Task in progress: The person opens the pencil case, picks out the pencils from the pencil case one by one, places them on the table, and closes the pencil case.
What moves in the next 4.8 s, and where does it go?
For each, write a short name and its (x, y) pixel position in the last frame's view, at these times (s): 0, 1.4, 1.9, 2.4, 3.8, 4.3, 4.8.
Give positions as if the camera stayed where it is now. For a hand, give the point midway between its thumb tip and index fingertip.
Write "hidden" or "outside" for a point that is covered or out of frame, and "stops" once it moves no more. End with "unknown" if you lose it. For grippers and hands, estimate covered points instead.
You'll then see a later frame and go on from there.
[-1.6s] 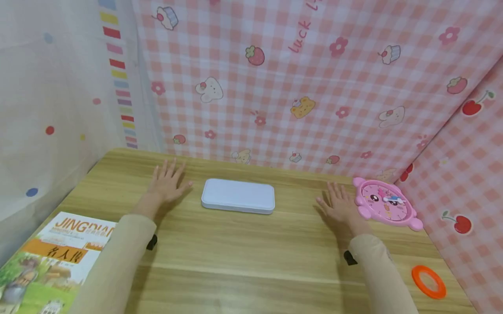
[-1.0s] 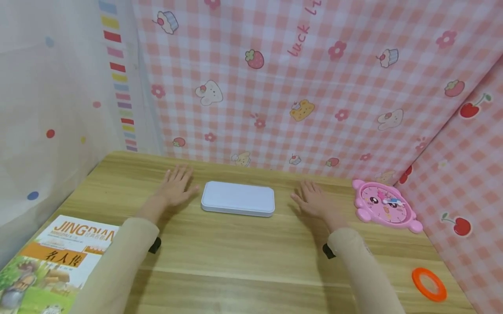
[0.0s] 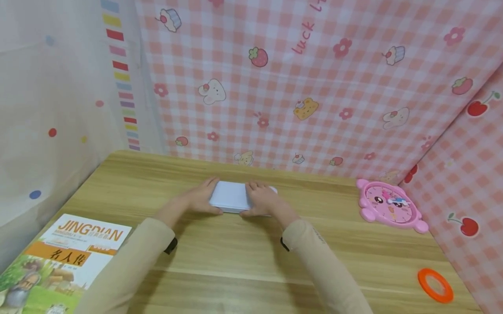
pale lavender pencil case: (240, 197) (243, 198) (244, 189) (244, 188) (244, 191) (244, 191) hidden
green striped pencil: hidden hidden hidden hidden (243, 185) (274, 185) (304, 185)
left hand: (221, 192) (216, 189) (213, 184) (216, 188) stops
right hand: (242, 197) (270, 188) (276, 168) (271, 181) (264, 188) (292, 186) (318, 191)

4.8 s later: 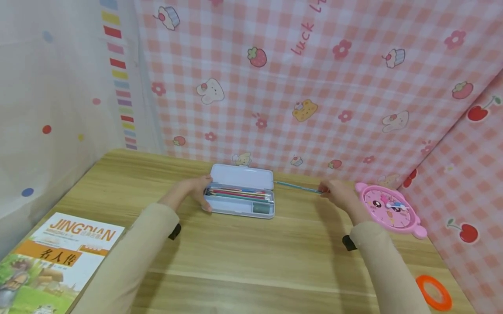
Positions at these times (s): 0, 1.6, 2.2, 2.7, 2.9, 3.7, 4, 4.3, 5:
yellow striped pencil: hidden hidden hidden (240, 192) (239, 192) (252, 184) (271, 185) (286, 188) (301, 196)
right hand: (316, 193) (314, 196) (289, 190) (258, 192) (254, 193) (269, 187) (285, 187) (301, 191) (318, 196)

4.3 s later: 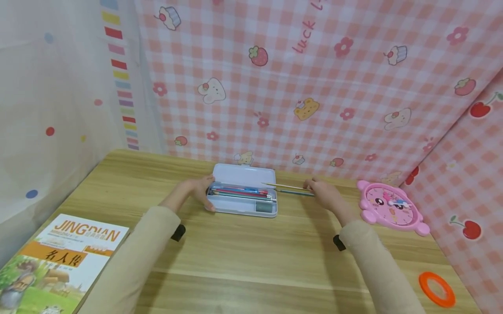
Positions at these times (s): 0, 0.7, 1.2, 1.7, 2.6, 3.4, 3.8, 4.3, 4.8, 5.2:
yellow striped pencil: (288, 187) (303, 194) stops
teal striped pencil: hidden hidden hidden hidden hidden hidden hidden (238, 194) (242, 191) (258, 192)
right hand: (303, 189) (320, 195) (315, 196) (314, 194) (308, 194) (264, 193) (256, 196) (256, 196) (263, 196) (281, 195)

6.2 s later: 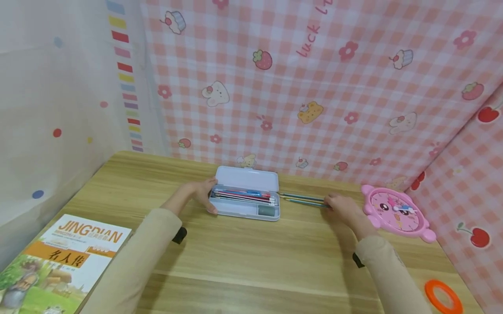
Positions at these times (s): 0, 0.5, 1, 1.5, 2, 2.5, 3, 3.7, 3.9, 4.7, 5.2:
black striped pencil: hidden hidden hidden hidden hidden (243, 195) (258, 193) (285, 197) (295, 198) (311, 205) (311, 205)
right hand: (323, 206) (321, 204) (319, 202) (297, 198) (268, 197) (263, 196) (277, 194) (304, 199) (311, 200) (329, 207) (327, 206)

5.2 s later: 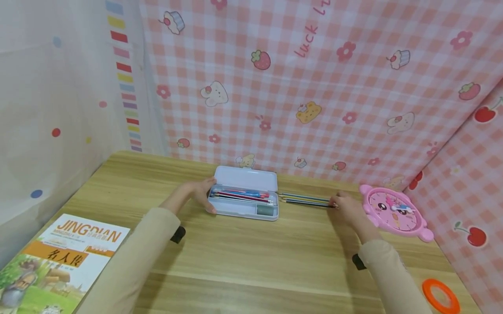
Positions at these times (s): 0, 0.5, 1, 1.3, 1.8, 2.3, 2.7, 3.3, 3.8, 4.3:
red striped pencil: (244, 197) (244, 197) (244, 197) (244, 197) (244, 197) (244, 196) (244, 192) (263, 193) (286, 199) (308, 206)
right hand: (326, 205) (326, 206) (315, 204) (294, 201) (266, 198) (258, 199) (260, 197) (281, 195) (302, 199) (319, 205)

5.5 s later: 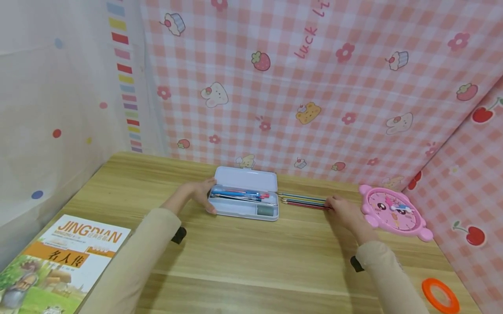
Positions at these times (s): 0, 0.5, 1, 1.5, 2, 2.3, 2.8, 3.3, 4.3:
blue-green striped pencil: hidden hidden hidden hidden (240, 198) (241, 198) (245, 197) (267, 196) (308, 207)
right hand: (322, 206) (307, 204) (281, 199) (265, 199) (257, 202) (258, 202) (264, 198) (284, 198) (322, 207)

